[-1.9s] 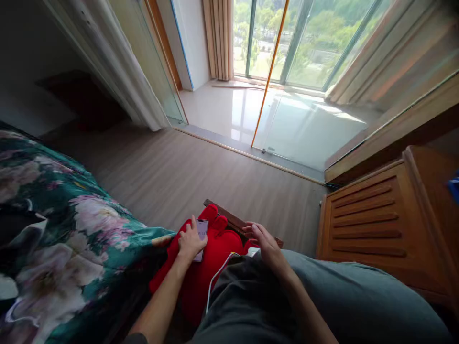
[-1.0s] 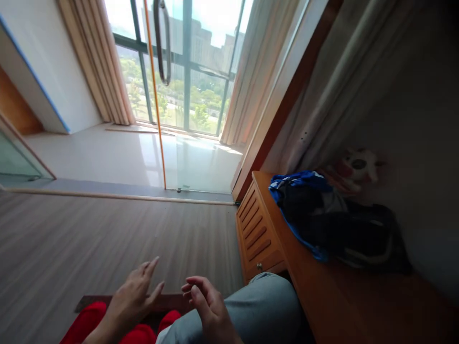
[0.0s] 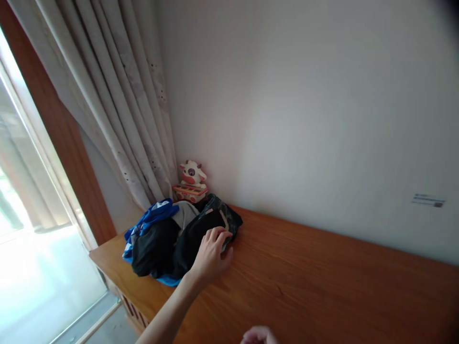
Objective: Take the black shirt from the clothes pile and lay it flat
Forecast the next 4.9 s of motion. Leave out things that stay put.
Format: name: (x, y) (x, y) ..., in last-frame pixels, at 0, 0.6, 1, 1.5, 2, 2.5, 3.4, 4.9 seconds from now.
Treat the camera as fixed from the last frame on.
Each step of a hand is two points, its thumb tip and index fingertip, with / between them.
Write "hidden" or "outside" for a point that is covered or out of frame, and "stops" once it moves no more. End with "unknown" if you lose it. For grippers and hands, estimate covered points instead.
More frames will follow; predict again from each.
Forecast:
black T-shirt with marbled chest band: (203, 229) (212, 230) (239, 234) (305, 291) (313, 287) (281, 264) (298, 291) (286, 287)
left hand: (230, 247)/(233, 237) (214, 229)/(208, 220) (269, 245)/(271, 237) (274, 265)/(273, 252) (259, 244)/(259, 246) (249, 233)/(247, 240) (262, 245)/(268, 243) unknown

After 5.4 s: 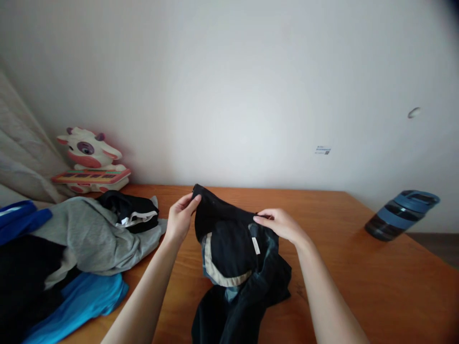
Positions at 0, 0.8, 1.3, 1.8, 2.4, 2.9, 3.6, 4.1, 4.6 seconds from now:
black T-shirt with marbled chest band: (240, 266) (243, 273) (245, 265) (247, 268) (240, 253) (233, 264) (235, 267) (229, 258) (218, 261)
left hand: (200, 198)/(200, 194) (241, 237)/(245, 229) (205, 222)/(213, 219) (202, 243)/(215, 217) (181, 191)/(183, 193) unknown
right hand: (254, 218)/(253, 220) (253, 227)/(245, 217) (275, 204)/(272, 200) (285, 212)/(275, 209) (287, 201)/(285, 201) (268, 249)/(270, 257) (279, 240)/(273, 255) (247, 256)/(234, 258) (239, 230)/(233, 226)

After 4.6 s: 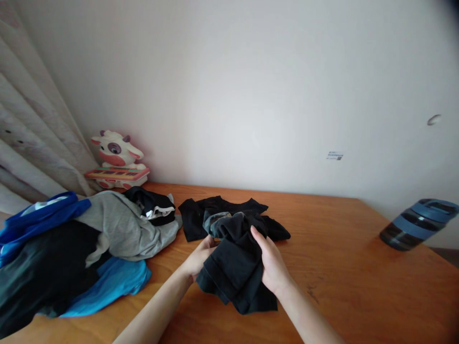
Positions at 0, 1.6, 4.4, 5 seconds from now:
black T-shirt with marbled chest band: (233, 253) (245, 260) (251, 281) (253, 286)
left hand: (231, 240)/(232, 237) (195, 255)/(180, 264) (161, 335)/(174, 309) (185, 287)/(194, 258)

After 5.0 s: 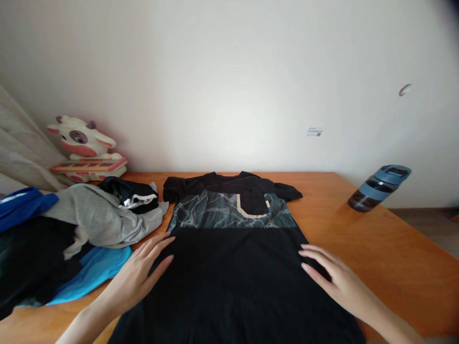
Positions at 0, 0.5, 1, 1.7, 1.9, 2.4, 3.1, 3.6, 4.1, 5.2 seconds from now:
black T-shirt with marbled chest band: (233, 256) (229, 239) (233, 238) (238, 249) (237, 248) (235, 262) (232, 244) (234, 245) (234, 241) (241, 240)
left hand: (168, 266)/(175, 240) (182, 195)/(183, 194) (171, 190)/(168, 190) (206, 209)/(199, 208) (202, 197)/(198, 197) (173, 238)/(185, 237) (192, 182)/(189, 172) (171, 197)/(167, 196) (170, 195)/(165, 193) (230, 227)/(232, 216)
right hand: (305, 269)/(298, 255) (281, 201)/(280, 202) (289, 196)/(292, 199) (268, 204)/(271, 196) (270, 199)/(273, 196) (293, 232)/(283, 223) (257, 182)/(260, 169) (258, 203)/(263, 193) (259, 208)/(256, 199) (226, 178)/(230, 177)

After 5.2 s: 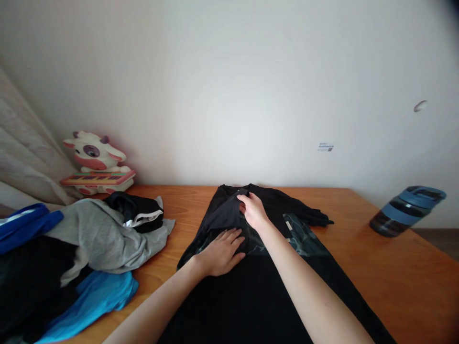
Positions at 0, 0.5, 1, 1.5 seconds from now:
black T-shirt with marbled chest band: (255, 268) (252, 265) (260, 252) (255, 259)
left hand: (242, 251)/(244, 238) (230, 265)/(228, 261) (231, 199)/(224, 198) (214, 196)/(212, 194)
right hand: (237, 195)/(241, 194) (243, 216)/(247, 209) (242, 226)/(244, 221) (234, 227)/(235, 219)

